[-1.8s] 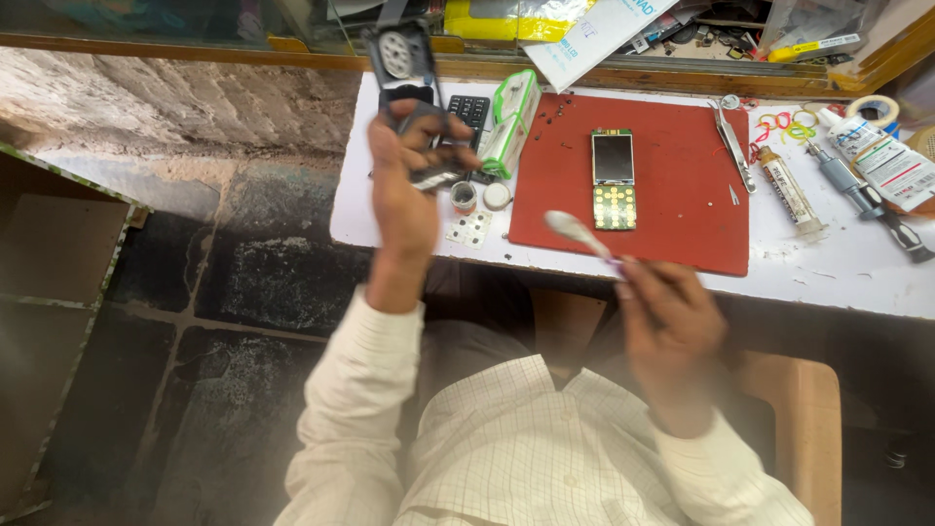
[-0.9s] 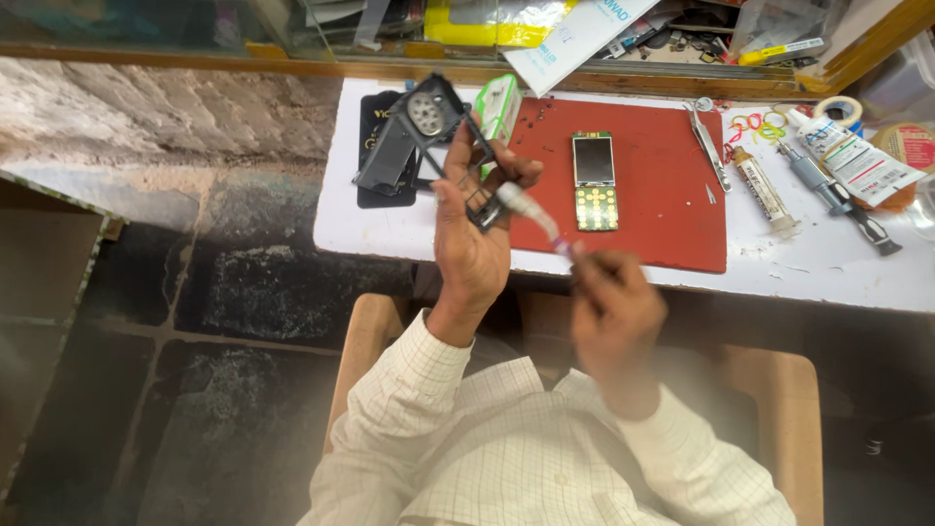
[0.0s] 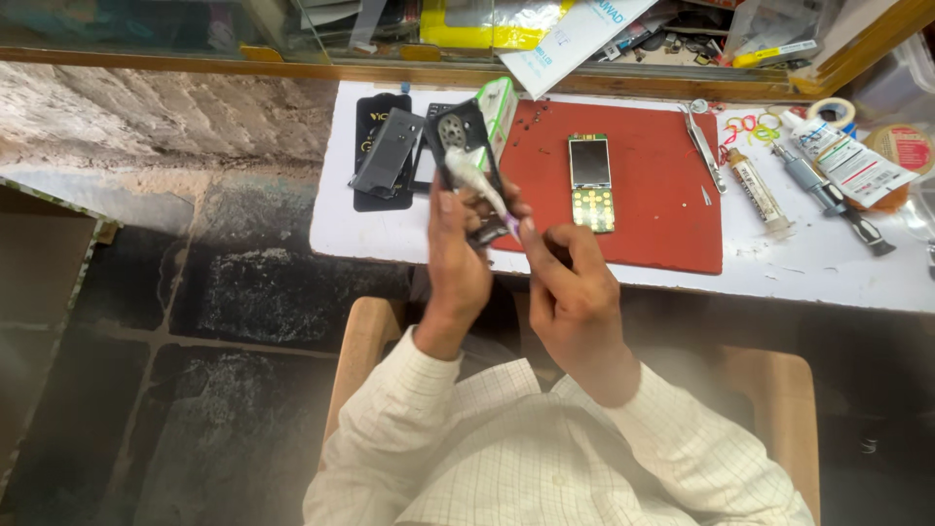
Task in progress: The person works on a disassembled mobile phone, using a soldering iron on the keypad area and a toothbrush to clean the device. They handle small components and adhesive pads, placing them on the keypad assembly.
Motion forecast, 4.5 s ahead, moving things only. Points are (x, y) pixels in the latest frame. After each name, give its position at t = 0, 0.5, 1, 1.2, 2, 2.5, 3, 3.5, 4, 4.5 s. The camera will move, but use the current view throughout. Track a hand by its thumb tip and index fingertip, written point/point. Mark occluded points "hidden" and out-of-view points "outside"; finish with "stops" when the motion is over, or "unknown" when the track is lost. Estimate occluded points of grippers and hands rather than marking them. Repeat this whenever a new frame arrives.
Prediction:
black phone rear housing with speaker: (467, 168) (357, 133) (378, 144) (377, 144) (379, 151) stops
purple and white toothbrush: (505, 216) (692, 186) (675, 176) (676, 168) (683, 167) (684, 167) (693, 175) stops
tiny phone component: hidden hidden hidden hidden hidden hidden (582, 263) (589, 269) (584, 276) (583, 230)
left hand: (443, 195)/(474, 163) (349, 135)/(360, 155) (376, 151)/(351, 150) (378, 155)/(350, 148) (532, 154)/(530, 148) (542, 157)/(533, 158) (577, 263)/(567, 262) (583, 273)/(579, 271) (583, 277)/(575, 283) (579, 230)/(577, 234)
right hand: (552, 265)/(530, 225) (708, 220)/(711, 197) (687, 204)/(690, 188) (681, 194)/(688, 182) (689, 198)/(699, 183) (683, 201)/(688, 187) (605, 267)/(605, 250) (599, 273)/(594, 272) (596, 276)/(587, 281) (629, 229)/(618, 233)

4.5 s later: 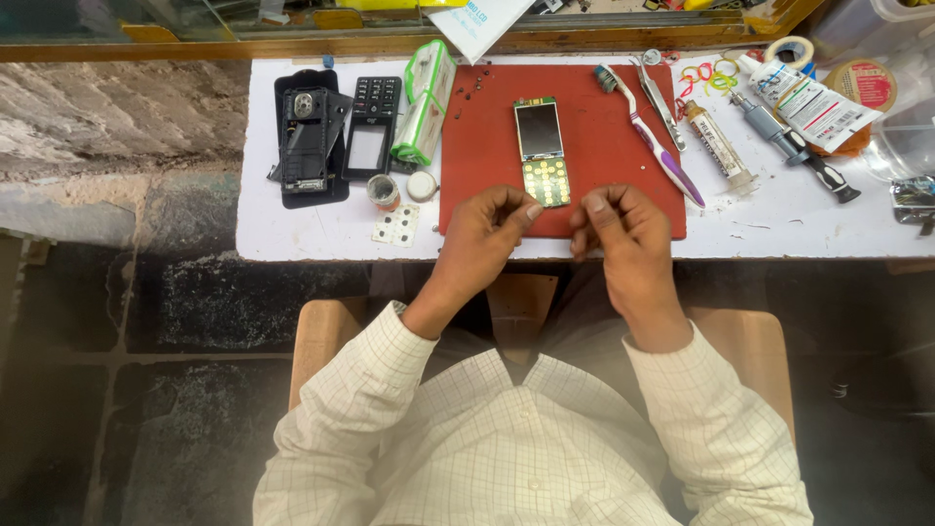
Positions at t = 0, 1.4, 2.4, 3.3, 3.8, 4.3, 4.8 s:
left hand: (537, 207)/(536, 211) (528, 188)/(532, 191) (533, 194)/(534, 189) (530, 197)/(530, 188) (536, 194)/(538, 188) (544, 193)/(542, 195) (543, 192)/(537, 192)
right hand: (589, 201)/(578, 205) (554, 186)/(554, 188) (553, 186)/(546, 190) (557, 181)/(554, 179) (565, 184)/(560, 183) (562, 187)/(557, 186) (554, 189)/(554, 190)

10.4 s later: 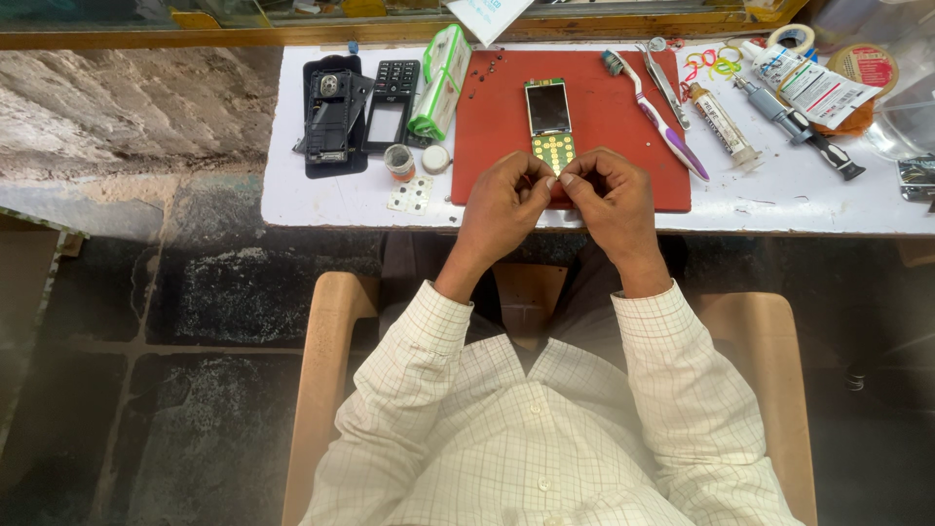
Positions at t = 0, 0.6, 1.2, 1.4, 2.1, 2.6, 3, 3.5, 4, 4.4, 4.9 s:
green phone circuit board with screen: (549, 130) (549, 130) (549, 130) (549, 130) (553, 143) (574, 145) (574, 115) stops
left hand: (551, 181)/(544, 182) (552, 179)/(545, 182) (546, 178)/(540, 180) (538, 174)/(536, 177) (536, 188)/(534, 185) (544, 186)/(546, 185) (534, 159)/(537, 155) (535, 155)/(538, 152) (533, 149)/(536, 148) stops
right hand: (567, 176)/(565, 178) (565, 176)/(563, 177) (573, 172)/(570, 175) (591, 168)/(586, 172) (584, 180)/(584, 166) (582, 163)/(581, 146) (583, 131)/(582, 113) (583, 129)/(585, 111) (581, 127)/(582, 106) stops

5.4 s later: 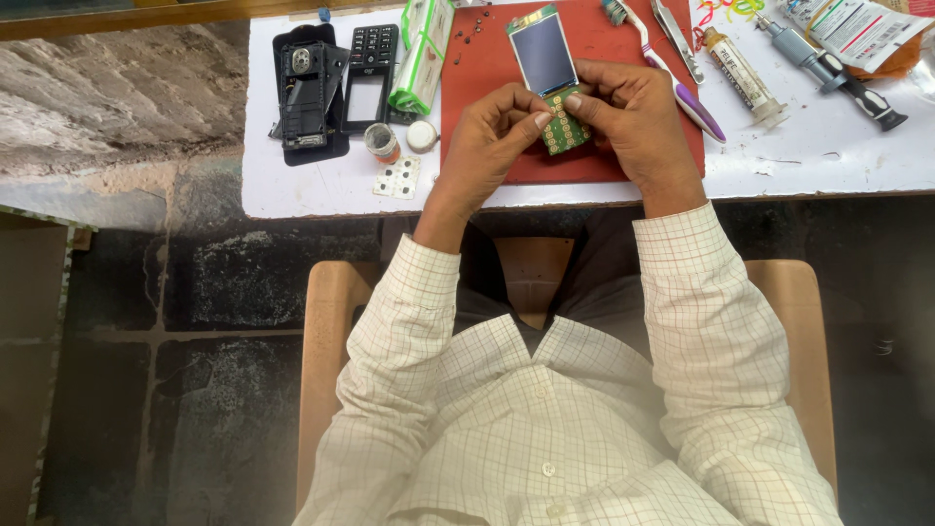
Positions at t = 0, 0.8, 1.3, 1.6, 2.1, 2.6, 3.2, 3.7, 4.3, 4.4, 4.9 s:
green phone circuit board with screen: (551, 82) (518, 65) (520, 66) stops
left hand: (544, 116)/(546, 115) (525, 101)/(527, 100) (528, 103)/(530, 102) (532, 105)/(534, 105) stops
right hand: (569, 96)/(563, 62) (566, 123)/(556, 84) (568, 121)/(555, 88) (563, 119)/(554, 88) (570, 124)/(552, 89) (569, 126)/(554, 88) (570, 125)/(555, 89) (569, 125)/(555, 91) (580, 124)/(556, 91) stops

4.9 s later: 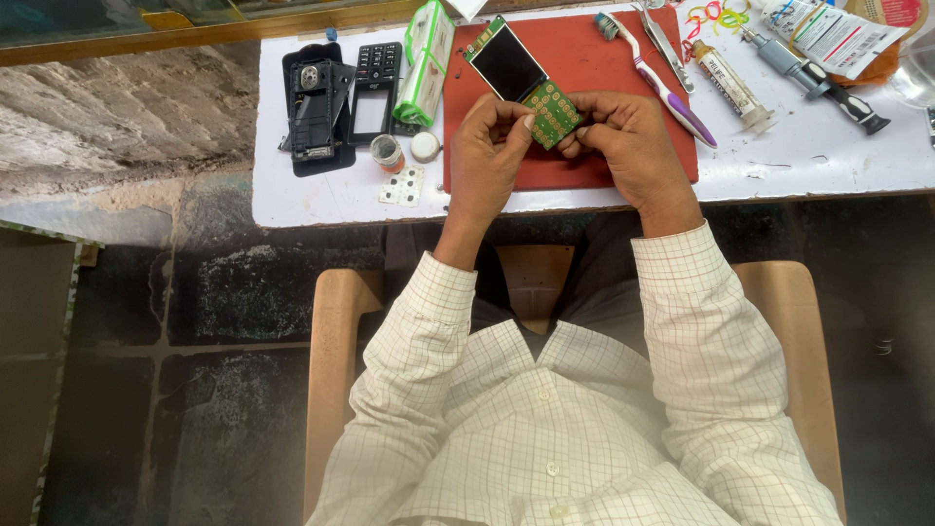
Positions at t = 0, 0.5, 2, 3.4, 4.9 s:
green phone circuit board with screen: (524, 83) (526, 85) (535, 57) (556, 102) (521, 94)
black phone front cover with keypad: (374, 92) (374, 92) (388, 92) (506, 26) (609, 131)
left hand: (532, 117)/(533, 119) (533, 119)/(534, 120) (563, 136)/(543, 105) (551, 118)/(549, 116) (527, 122)/(528, 126)
right hand: (582, 133)/(554, 104) (585, 133)/(556, 108) (402, 75)/(364, 48) outside (640, 78)/(636, 83)

